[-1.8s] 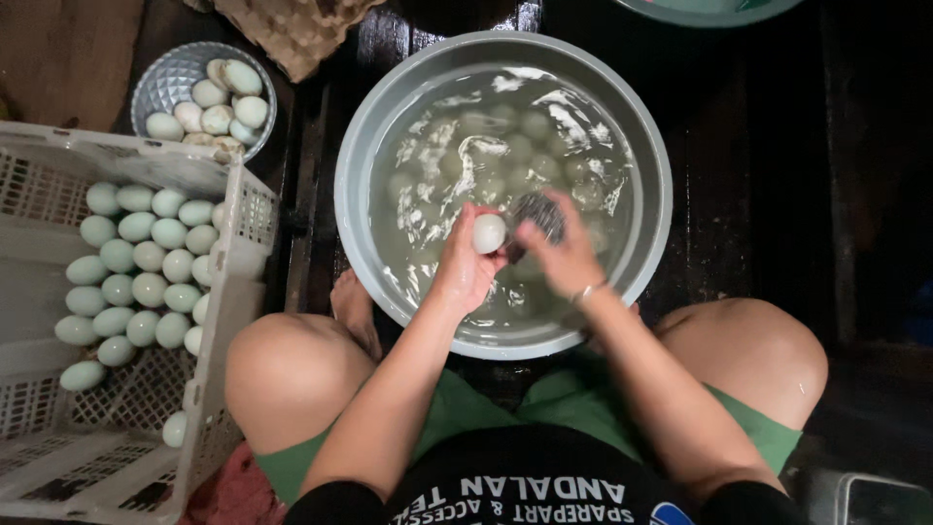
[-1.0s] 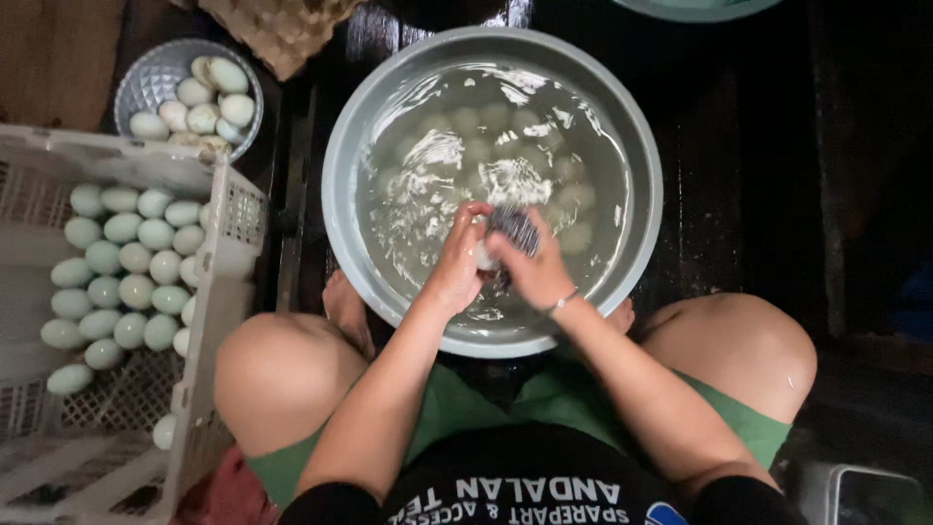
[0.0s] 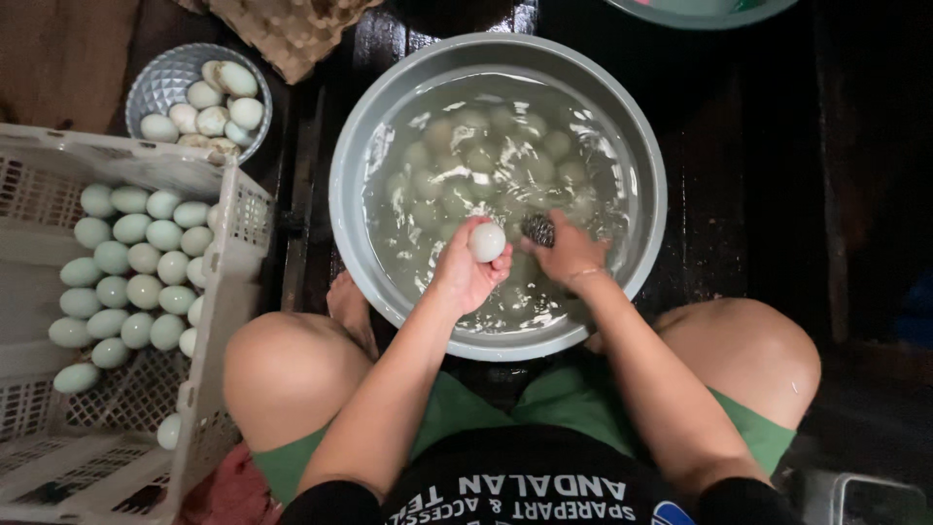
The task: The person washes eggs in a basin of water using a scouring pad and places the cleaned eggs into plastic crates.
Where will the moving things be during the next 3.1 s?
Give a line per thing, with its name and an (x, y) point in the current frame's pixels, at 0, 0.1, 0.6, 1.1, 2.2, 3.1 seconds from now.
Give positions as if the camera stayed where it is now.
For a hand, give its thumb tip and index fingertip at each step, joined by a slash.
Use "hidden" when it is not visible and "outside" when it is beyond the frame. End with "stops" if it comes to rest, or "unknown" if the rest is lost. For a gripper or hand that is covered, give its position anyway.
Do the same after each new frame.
steel wool scouring pad: (538, 230) (532, 228) (523, 228) (505, 243) (541, 230) (541, 252)
left hand: (481, 219)/(493, 222) (484, 219)/(492, 225) (498, 221)/(500, 232) (485, 211)/(498, 221) (506, 235)/(498, 230) (194, 379)/(170, 375)
right hand: (526, 244)/(546, 223) (506, 235)/(534, 212) (494, 226)/(530, 211) (481, 255)/(501, 218) (542, 248)/(551, 218) (534, 272)/(546, 243)

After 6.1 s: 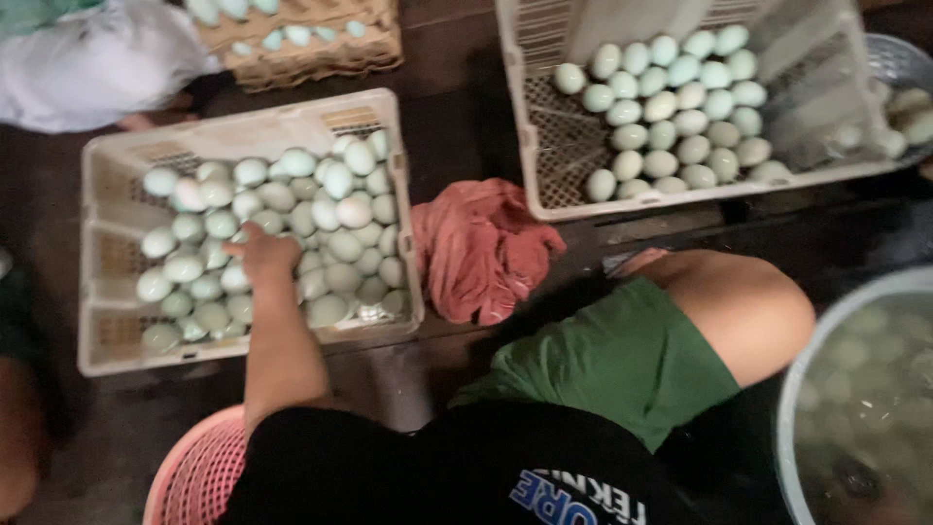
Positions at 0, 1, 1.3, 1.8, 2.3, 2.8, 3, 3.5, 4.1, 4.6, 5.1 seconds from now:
steel wool scouring pad: (856, 478) (829, 472) (886, 492) outside outside outside outside outside outside outside (879, 485)
pale blue-green duck egg: hidden hidden hidden (884, 437) (892, 458) (902, 482) (893, 488) (902, 439) (916, 478) (926, 501) (916, 459)
left hand: (284, 244)/(253, 227) (795, 325)/(827, 280) (791, 417)/(799, 406) (912, 423)/(894, 447) outside outside outside/(927, 492) (931, 422)/(917, 435) outside outside outside
right hand: (830, 484)/(868, 472) (804, 472)/(809, 480) (821, 473)/(822, 466) outside outside outside outside outside outside outside (858, 489)/(904, 482)

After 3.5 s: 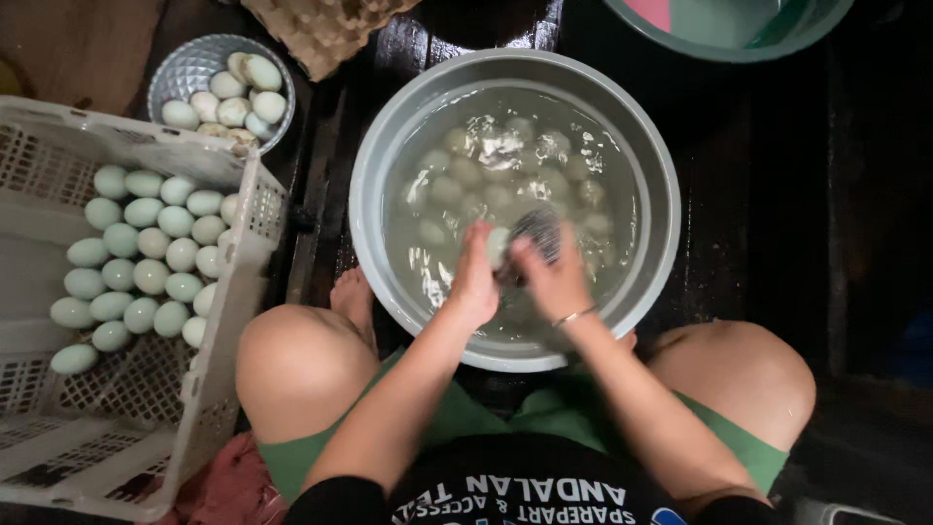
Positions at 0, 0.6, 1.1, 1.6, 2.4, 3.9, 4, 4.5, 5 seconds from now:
steel wool scouring pad: (534, 238) (548, 240) (569, 222) (551, 247) (539, 245) (546, 235) (521, 255) (534, 241) (532, 245)
pale blue-green duck egg: (497, 245) (517, 267) (530, 278) (507, 255) (509, 267) (493, 242) (495, 244) (505, 253) (508, 262)
left hand: (485, 223)/(498, 229) (518, 236)/(526, 244) (533, 242)/(538, 251) (493, 222)/(511, 235) (506, 231)/(521, 238) (481, 217)/(499, 222) (483, 220)/(501, 223) (500, 226)/(516, 231) (504, 232)/(520, 242)
right hand: (521, 233)/(541, 222) (528, 227)/(569, 217) (542, 221)/(563, 220) (550, 263)/(553, 227) (524, 244)/(544, 218) (519, 246)/(534, 222) (506, 254)/(523, 224) (512, 237)/(528, 225) (517, 236)/(537, 222)

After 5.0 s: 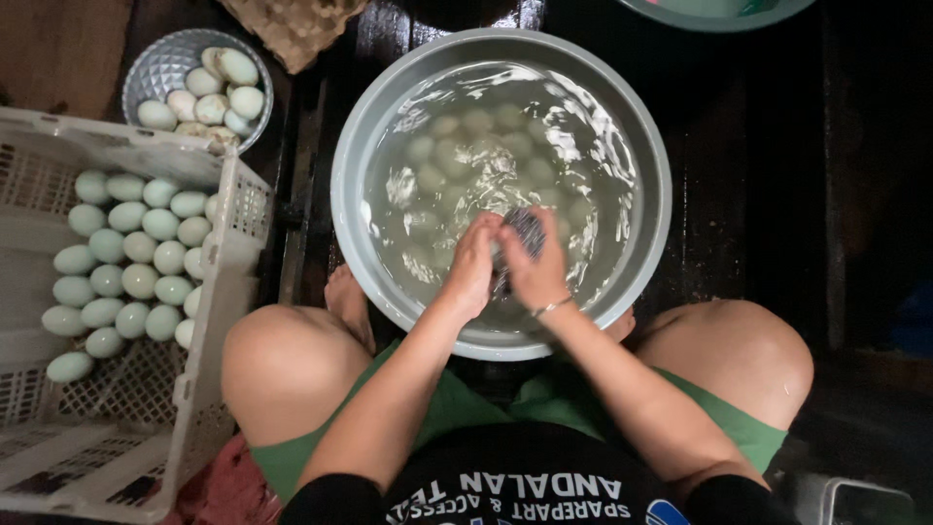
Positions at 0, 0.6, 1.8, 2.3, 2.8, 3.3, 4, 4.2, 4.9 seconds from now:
steel wool scouring pad: (520, 233) (539, 228) (512, 232) (546, 209) (517, 233) (523, 231) (502, 237) (517, 224) (517, 229)
pale blue-green duck egg: (496, 252) (491, 236) hidden (484, 239) (489, 251) (494, 264) (478, 234) (491, 250) (492, 260)
left hand: (490, 222)/(508, 231) (481, 216)/(488, 215) (487, 217)/(506, 225) (465, 208)/(489, 227) (485, 219)/(502, 224) (499, 228)/(509, 234) (471, 210)/(487, 216) (478, 218)/(494, 225) (489, 223)/(508, 223)
right hand: (504, 225)/(524, 209) (533, 249)/(540, 211) (490, 233)/(516, 207) (518, 217)/(554, 199) (495, 235)/(522, 211) (514, 222)/(534, 207) (492, 234)/(514, 202) (495, 227)/(519, 206) (495, 235)/(518, 209)

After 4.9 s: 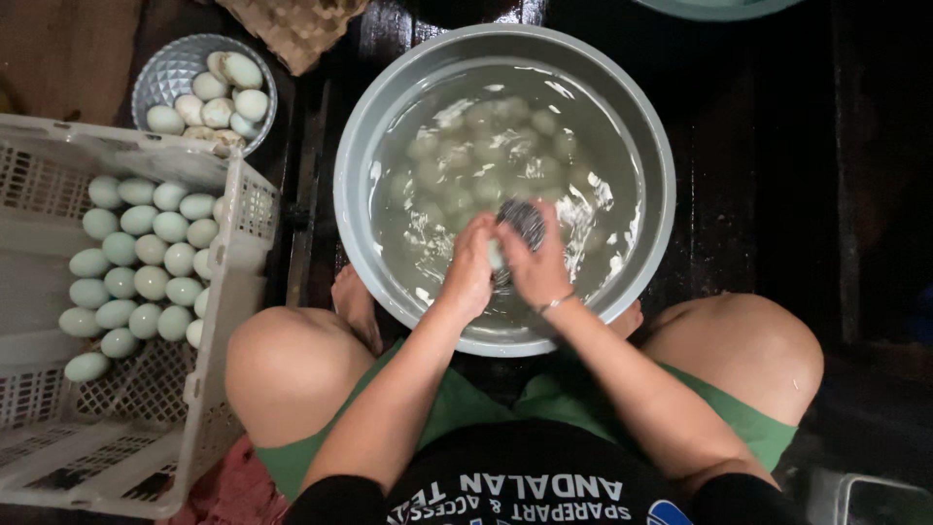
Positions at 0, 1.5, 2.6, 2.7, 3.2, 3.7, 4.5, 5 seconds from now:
steel wool scouring pad: (520, 225) (526, 221) (506, 232) (525, 212) (530, 216) (527, 208) (538, 236) (541, 242)
pale blue-green duck egg: (496, 255) (501, 256) (500, 246) (500, 246) (494, 235) (498, 250) (288, 254) (129, 257)
left hand: (492, 218)/(512, 218) (493, 218)/(513, 221) (487, 211)/(503, 230) (495, 214)/(507, 238) (479, 209)/(496, 217) (496, 219)/(507, 238) (520, 244)/(505, 221) (170, 276)/(159, 255)
right hand: (499, 230)/(521, 204) (505, 217)/(534, 192) (485, 235)/(511, 205) (500, 218)/(524, 193) (531, 233)/(540, 200) (503, 213)/(528, 195) (533, 257)/(537, 225) (532, 264)/(540, 226)

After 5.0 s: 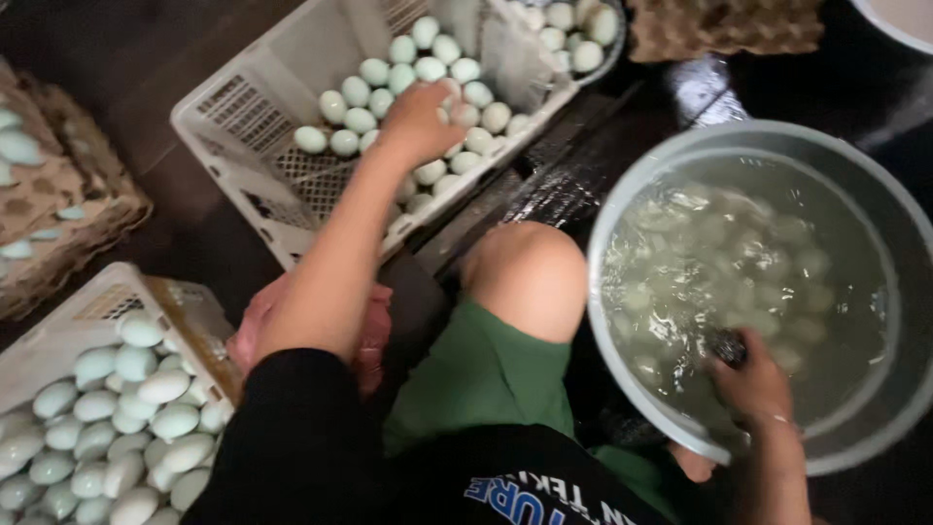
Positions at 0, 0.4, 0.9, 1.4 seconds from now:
pale blue-green duck egg: (449, 99) (393, 212) (376, 219) (401, 190)
left hand: (460, 135)/(463, 114) (406, 224)/(392, 197) (388, 186)/(385, 190) (419, 186)/(387, 187)

